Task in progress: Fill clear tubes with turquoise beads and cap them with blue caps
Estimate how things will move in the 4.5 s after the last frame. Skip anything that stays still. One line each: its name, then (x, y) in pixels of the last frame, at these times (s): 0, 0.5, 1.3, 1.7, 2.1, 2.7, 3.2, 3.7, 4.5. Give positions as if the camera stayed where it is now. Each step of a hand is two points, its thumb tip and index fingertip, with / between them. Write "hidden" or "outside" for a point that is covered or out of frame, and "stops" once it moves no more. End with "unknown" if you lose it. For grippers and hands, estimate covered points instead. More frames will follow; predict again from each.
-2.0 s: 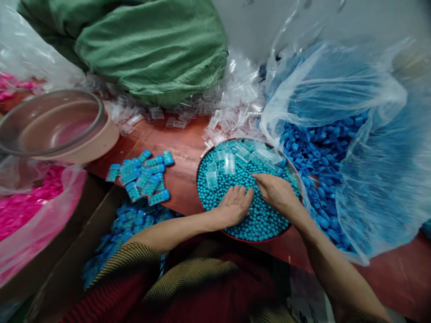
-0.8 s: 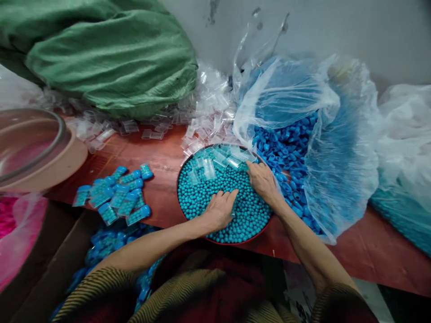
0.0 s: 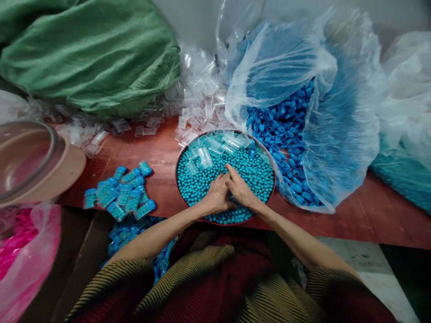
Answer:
blue cap: hidden hidden hidden hidden (249, 150) (243, 173) (233, 169) (220, 173) (223, 176)
left hand: (237, 203)/(236, 176) (216, 193)/(213, 171) (231, 186)/(218, 161) (233, 187)/(223, 161) (230, 189)/(214, 161) (227, 187)/(226, 182) (219, 180)/(218, 176) (223, 179)/(223, 169) (225, 182)/(222, 167)
right hand: (227, 176)/(224, 163) (248, 165)/(244, 163) (234, 151)/(226, 154) (231, 163)/(227, 159) (250, 154)/(251, 148) (243, 180)/(238, 177) (235, 171)/(236, 169) (225, 174)/(220, 175) (227, 175)/(223, 177)

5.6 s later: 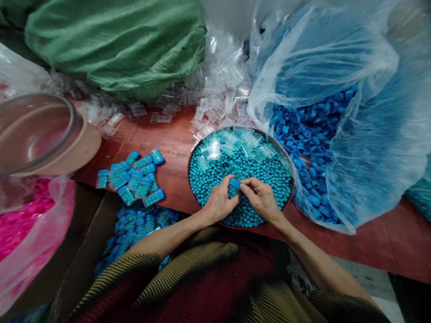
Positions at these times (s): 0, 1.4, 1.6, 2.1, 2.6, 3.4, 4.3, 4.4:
clear bead tube: (233, 189) (236, 189) (233, 185) (234, 188) (169, 176) (160, 178) stops
blue cap: (234, 183) (245, 181) (235, 181) (234, 184) (171, 172) (159, 171) stops
handful of blue caps: hidden hidden hidden hidden hidden (314, 135) (295, 134) (293, 137)
left hand: (240, 193)/(235, 177) (238, 196)/(239, 181) (237, 192)/(233, 171) (236, 190)/(237, 182) (176, 175)/(170, 164) (235, 179)/(233, 170) (238, 184)/(236, 180) (237, 184)/(237, 180)
right hand: (241, 186)/(236, 187) (247, 181)/(239, 168) (239, 186)/(233, 176) (226, 201)/(231, 183) (252, 180)/(247, 171) (309, 130)/(306, 128) (293, 126)/(286, 129) (288, 130)/(283, 130)

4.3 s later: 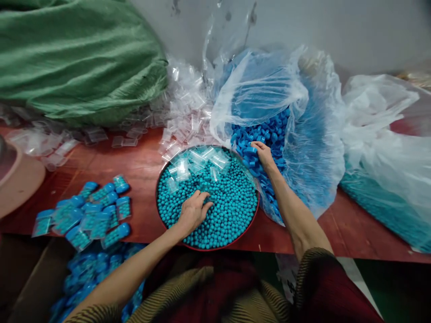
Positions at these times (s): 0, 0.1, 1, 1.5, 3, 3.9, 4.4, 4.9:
blue cap: hidden hidden (232, 182) hidden (220, 191) (214, 191) (210, 196) (210, 200)
handful of blue caps: (254, 149) (252, 152) (231, 173) (234, 169) stops
left hand: (210, 203)/(209, 198) (210, 202)/(210, 198) (213, 202)/(213, 197) (218, 204)/(218, 204) (209, 201)/(211, 198) (211, 203)/(213, 191) (209, 203)/(211, 189) (208, 203)/(211, 194)
right hand: (250, 142)/(247, 145) (247, 146)/(244, 146) (233, 182)/(231, 176) unknown

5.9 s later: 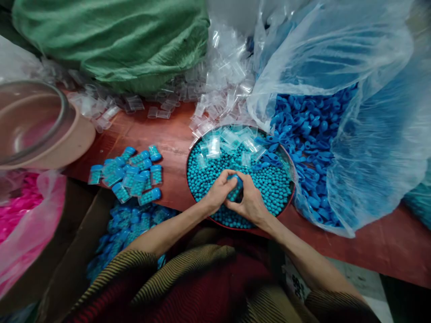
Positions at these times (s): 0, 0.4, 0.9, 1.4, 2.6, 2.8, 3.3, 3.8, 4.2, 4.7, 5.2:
clear bead tube: (235, 188) (178, 181) (175, 163) stops
blue cap: (237, 181) (180, 175) (171, 158) stops
clear bead tube: hidden hidden (235, 165) (236, 177) (236, 177) (236, 177) (235, 181) (238, 184) (235, 183) (234, 188) (166, 170)
blue cap: hidden hidden (254, 163) (260, 169) (242, 173) (241, 171) (237, 177) (245, 179) (237, 177) (233, 182) (169, 166)
left hand: (240, 178)/(239, 176) (185, 176)/(186, 169) (227, 162)/(235, 158) (237, 181)/(237, 175) (240, 182)/(243, 170) (240, 183)/(240, 166) (241, 183)/(242, 172) (241, 189)/(241, 177) (240, 185)/(241, 171) (238, 187)/(238, 180) (171, 171)/(168, 161)
right hand: (223, 199)/(235, 170) (239, 194)/(235, 183) (250, 168)/(248, 160) (256, 173)/(252, 171) (247, 178)/(238, 173) (246, 176)/(239, 173) (244, 183)/(237, 180) (249, 178)/(244, 170) (226, 200)/(236, 170) (223, 201)/(231, 176) (251, 179)/(248, 175)

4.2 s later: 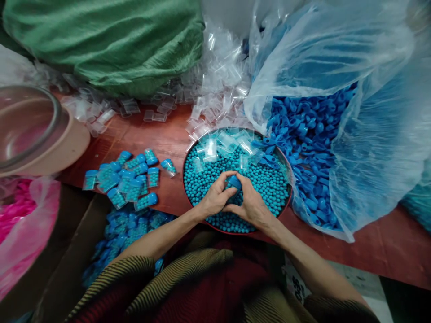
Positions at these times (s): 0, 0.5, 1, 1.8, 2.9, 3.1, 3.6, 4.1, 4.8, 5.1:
clear bead tube: (232, 188) (231, 192) (162, 175) (156, 175) stops
blue cap: (234, 181) (230, 186) (166, 170) (163, 167) stops
clear bead tube: hidden hidden (232, 175) (235, 174) (236, 176) (235, 177) (236, 179) (233, 183) stops
blue cap: hidden hidden hidden (246, 177) (243, 172) (246, 172) (239, 175) (236, 180) (253, 181) (239, 181)
left hand: (238, 189)/(238, 175) (235, 190)/(236, 184) (167, 175)/(164, 165) (235, 178)/(235, 170) (238, 178)/(238, 178) (237, 179)/(239, 174) (240, 183)/(240, 165) (239, 183)/(239, 175) (239, 188)/(238, 178) (239, 189)/(240, 169)
right hand: (223, 204)/(233, 174) (221, 204)/(228, 179) (249, 182)/(246, 178) (247, 182)/(244, 177) (249, 177)/(240, 169) (251, 177)/(245, 172) (247, 178)/(244, 178) (245, 186)/(241, 183) (249, 182)/(247, 171) (238, 191)/(236, 177)

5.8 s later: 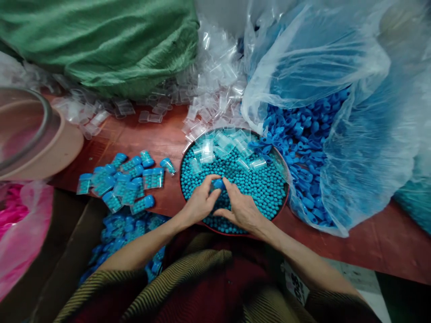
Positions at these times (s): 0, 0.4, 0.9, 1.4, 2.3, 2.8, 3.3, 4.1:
clear bead tube: (218, 190) (174, 187) (164, 197) stops
blue cap: (218, 184) (182, 177) (173, 195) stops
clear bead tube: hidden hidden (238, 167) (238, 172) (234, 181) (232, 182) (231, 188) (232, 188)
blue cap: hidden hidden (263, 160) (257, 187) (239, 178) (235, 180) (232, 184) (232, 182)
left hand: (217, 189)/(218, 179) (186, 179)/(185, 170) (237, 174)/(236, 167) (235, 178)/(235, 176) (241, 182)/(239, 176) (238, 189)/(238, 172) (235, 188)/(237, 182) (235, 190)/(237, 175)
right hand: (218, 205)/(223, 180) (241, 180)/(238, 173) (262, 166)/(263, 161) (260, 184)/(251, 176) (242, 184)/(232, 172) (241, 185)/(231, 179) (238, 190)/(232, 188) (223, 204)/(232, 174)

